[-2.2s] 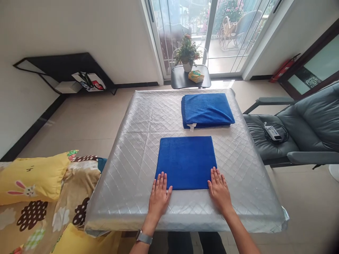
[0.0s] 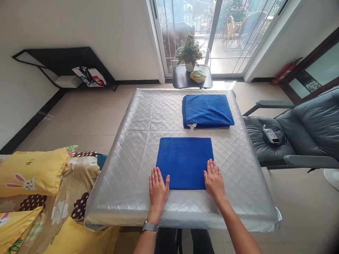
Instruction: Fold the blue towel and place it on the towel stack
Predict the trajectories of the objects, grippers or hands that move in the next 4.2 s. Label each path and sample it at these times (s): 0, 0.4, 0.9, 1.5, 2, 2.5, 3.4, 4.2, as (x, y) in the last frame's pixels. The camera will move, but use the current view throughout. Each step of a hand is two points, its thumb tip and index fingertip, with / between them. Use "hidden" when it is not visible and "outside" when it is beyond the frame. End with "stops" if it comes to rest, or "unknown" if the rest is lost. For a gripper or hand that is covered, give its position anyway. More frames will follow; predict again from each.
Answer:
left hand: (170, 176)/(159, 166) (202, 167)/(196, 155) (168, 166)/(158, 156) (184, 157)/(178, 148) (177, 151)/(170, 143) (185, 147)/(182, 138) (179, 146)/(175, 138) (203, 157)/(198, 147)
right hand: (205, 172)/(208, 160) (204, 167)/(206, 156) (204, 161)/(206, 150) (203, 156)/(206, 146) (203, 147)/(205, 139) (203, 147)/(205, 139) (203, 147)/(205, 139) (203, 158)/(204, 149)

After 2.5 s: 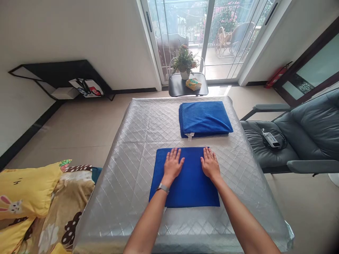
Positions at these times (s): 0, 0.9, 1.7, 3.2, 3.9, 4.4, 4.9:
left hand: (183, 159)/(180, 149) (176, 158)/(172, 149) (203, 168)/(197, 158) (196, 186)/(189, 172) (169, 188)/(159, 177) (188, 190)/(181, 176) (181, 186)/(173, 174)
right hand: (202, 157)/(204, 148) (202, 157)/(204, 148) (202, 169)/(203, 159) (203, 187)/(206, 174) (204, 189)/(207, 175) stops

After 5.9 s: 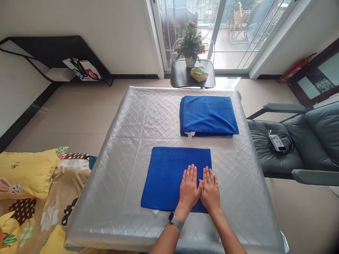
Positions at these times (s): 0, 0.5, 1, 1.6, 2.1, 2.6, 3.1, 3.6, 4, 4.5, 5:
left hand: (201, 181)/(197, 167) (160, 184)/(151, 173) (204, 174)/(199, 160) (164, 168)/(155, 157) (183, 162)/(178, 151) (187, 159)/(183, 147) (163, 157)/(156, 147) (199, 157)/(195, 146) (195, 160)/(192, 148) (166, 156)/(158, 147) (202, 157)/(200, 147)
right hand: (201, 181)/(204, 169) (200, 179)/(204, 167) (201, 167)/(203, 156) (200, 166)/(204, 155) (200, 160)/(204, 150) (201, 160)/(204, 150) (201, 160)/(204, 150) (202, 162)/(204, 150) (201, 160)/(205, 149) (200, 160)/(203, 150) (199, 161)/(202, 150)

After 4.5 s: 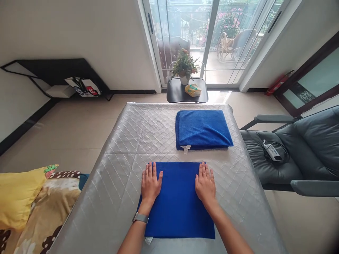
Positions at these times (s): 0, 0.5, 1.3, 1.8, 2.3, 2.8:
left hand: (161, 173)/(154, 163) (198, 173)/(196, 161) (168, 172)/(157, 162) (196, 178)/(194, 166) (162, 174)/(154, 163) (198, 196)/(196, 180)
right hand: (197, 175)/(200, 164) (196, 177)/(198, 164) (196, 175)/(199, 164) (197, 176)/(199, 164) (196, 175)/(199, 163) (198, 211)/(201, 196)

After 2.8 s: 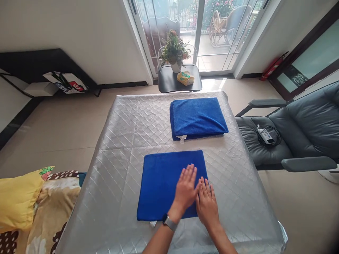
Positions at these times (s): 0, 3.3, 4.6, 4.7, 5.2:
left hand: (196, 181)/(193, 166) (157, 198)/(152, 185) (161, 211)/(155, 198) (160, 212)/(153, 199) (171, 207)/(165, 193)

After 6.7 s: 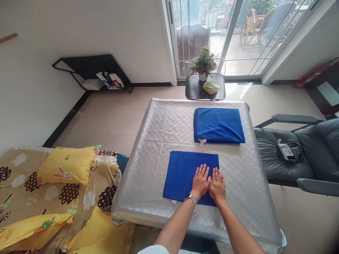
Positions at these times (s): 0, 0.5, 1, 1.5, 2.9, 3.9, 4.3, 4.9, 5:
blue towel: (191, 176) (191, 176) (191, 176) (191, 176) (202, 215) outside outside outside outside
left hand: (209, 178)/(209, 167) (178, 175)/(173, 166) (201, 167)/(200, 157) (179, 155)/(178, 149) (142, 196)/(148, 189) (131, 247)/(139, 229) outside/(131, 248) outside outside
right hand: (210, 179)/(214, 169) (210, 178)/(214, 169) (209, 165)/(213, 157) (211, 162)/(213, 155) outside/(284, 226) outside outside unknown

